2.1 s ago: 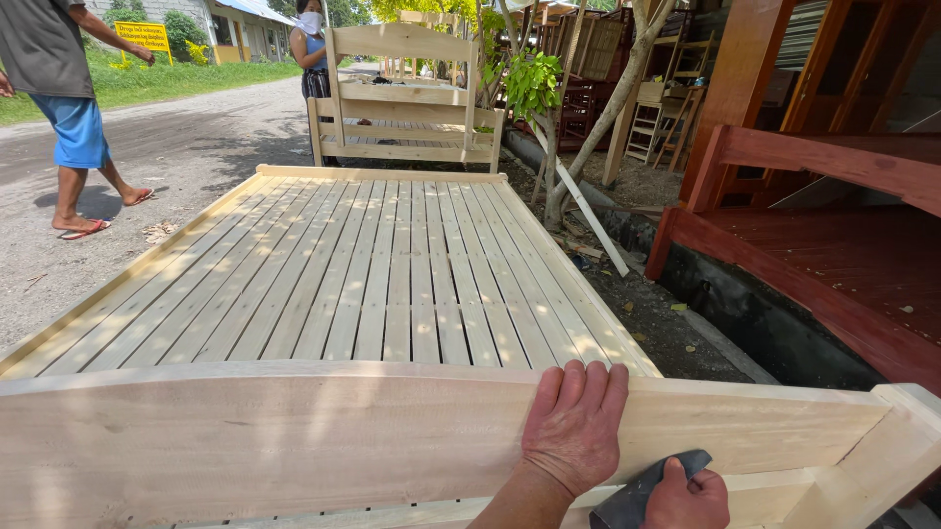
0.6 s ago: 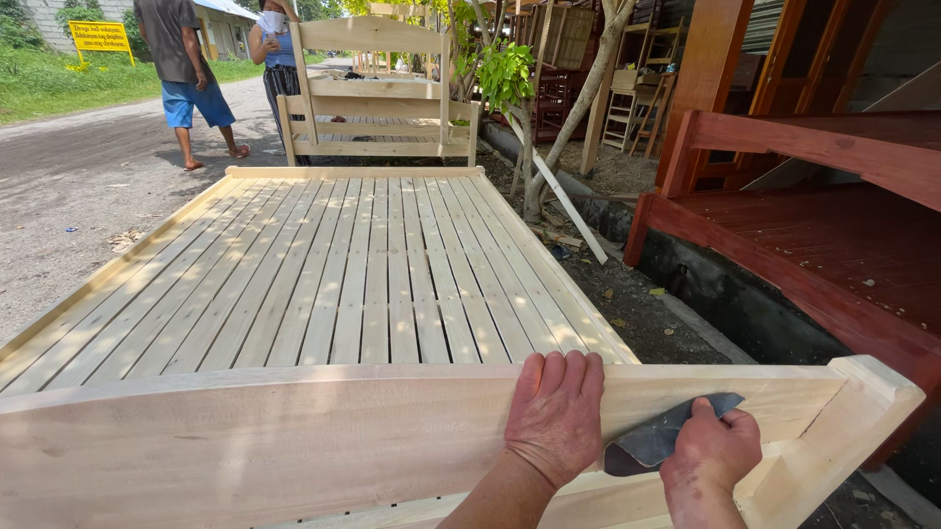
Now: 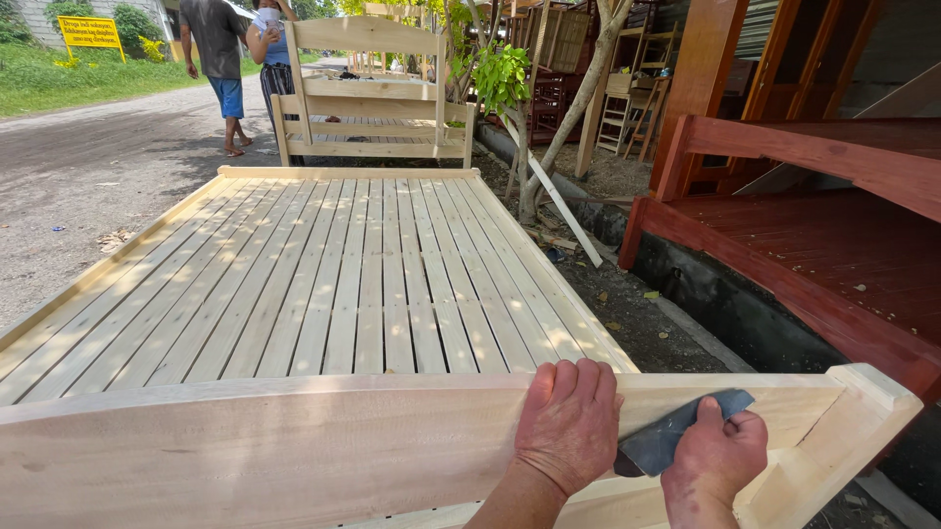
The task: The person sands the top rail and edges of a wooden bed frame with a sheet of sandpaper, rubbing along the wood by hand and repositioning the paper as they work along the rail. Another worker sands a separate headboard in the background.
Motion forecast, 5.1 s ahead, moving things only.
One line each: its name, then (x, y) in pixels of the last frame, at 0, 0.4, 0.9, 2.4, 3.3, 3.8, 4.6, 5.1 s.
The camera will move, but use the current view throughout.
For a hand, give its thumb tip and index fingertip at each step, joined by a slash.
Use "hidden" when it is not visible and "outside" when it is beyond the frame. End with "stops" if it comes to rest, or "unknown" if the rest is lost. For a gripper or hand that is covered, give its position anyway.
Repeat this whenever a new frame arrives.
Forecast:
dark gray sandpaper sheet: (676, 431) (688, 432) (690, 425) (696, 472) (709, 473) (709, 473) (731, 452) (722, 468)
left hand: (615, 403)/(600, 372) (614, 402)/(600, 369) (626, 402)/(612, 381) (662, 422)/(657, 391) stops
right hand: (705, 410)/(716, 416) (719, 411)/(728, 419) (719, 405)/(728, 413) (737, 440)/(747, 448) (754, 439)/(761, 429) (764, 449)/(771, 436) (775, 426)/(781, 426) (769, 441)/(779, 429)

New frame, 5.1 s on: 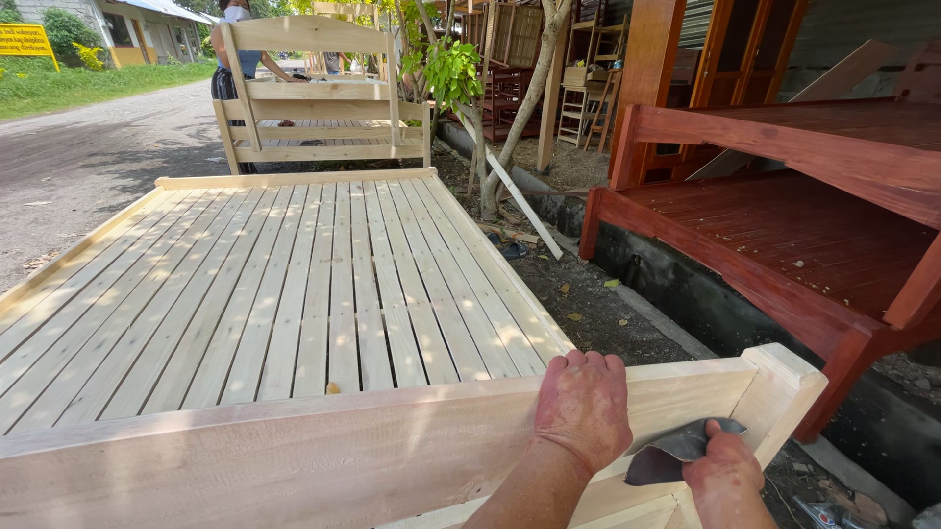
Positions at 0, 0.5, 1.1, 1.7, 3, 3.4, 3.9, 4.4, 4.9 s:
dark gray sandpaper sheet: (678, 450) (678, 446) (678, 415) (662, 422) (654, 410) (659, 403) (652, 417) (683, 403) (686, 408)
left hand: (609, 415)/(604, 384) (608, 414)/(603, 383) (608, 416)/(602, 382) (606, 409)/(604, 381) (624, 392)/(607, 380) stops
right hand: (720, 419)/(729, 407) (718, 419)/(733, 411) (716, 396)/(721, 391) (689, 399)/(696, 400) (673, 393)/(676, 396) (678, 386)/(684, 388) (676, 392)/(680, 395) (682, 388)/(684, 397) (696, 382)/(699, 387)

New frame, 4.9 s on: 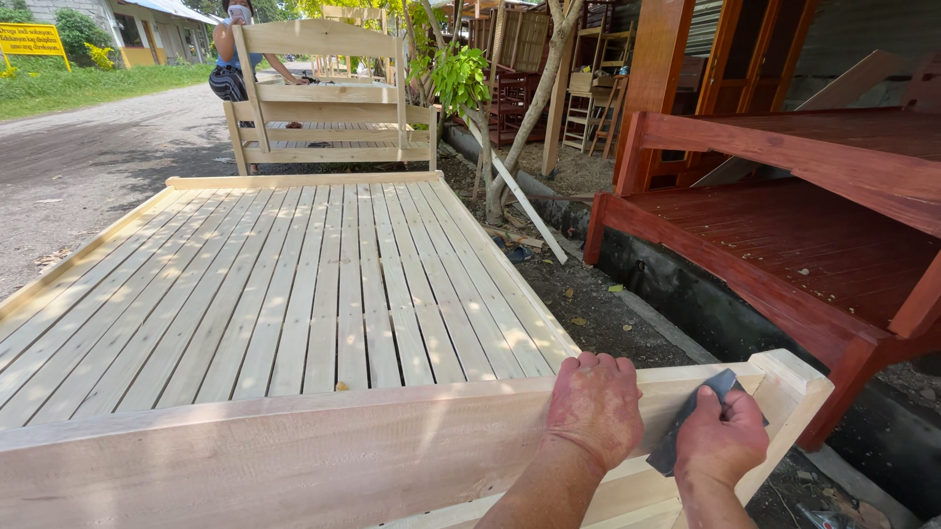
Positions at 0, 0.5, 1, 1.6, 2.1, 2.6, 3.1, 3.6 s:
dark gray sandpaper sheet: (691, 413) (649, 444) (632, 423) (608, 426) (617, 452) (616, 453) (602, 462) (591, 453)
left hand: (634, 397)/(618, 385) (623, 403)/(617, 382) (582, 406)/(587, 386) (552, 406)/(558, 385) (558, 403)/(563, 384) (562, 400)/(566, 382) stops
right hand: (701, 388)/(704, 393) (671, 415)/(681, 416) (662, 397)/(664, 403) (636, 400)/(642, 408) (649, 424)/(658, 430) (648, 419)/(658, 426) (636, 421)/(646, 427) (622, 415)/(628, 419)

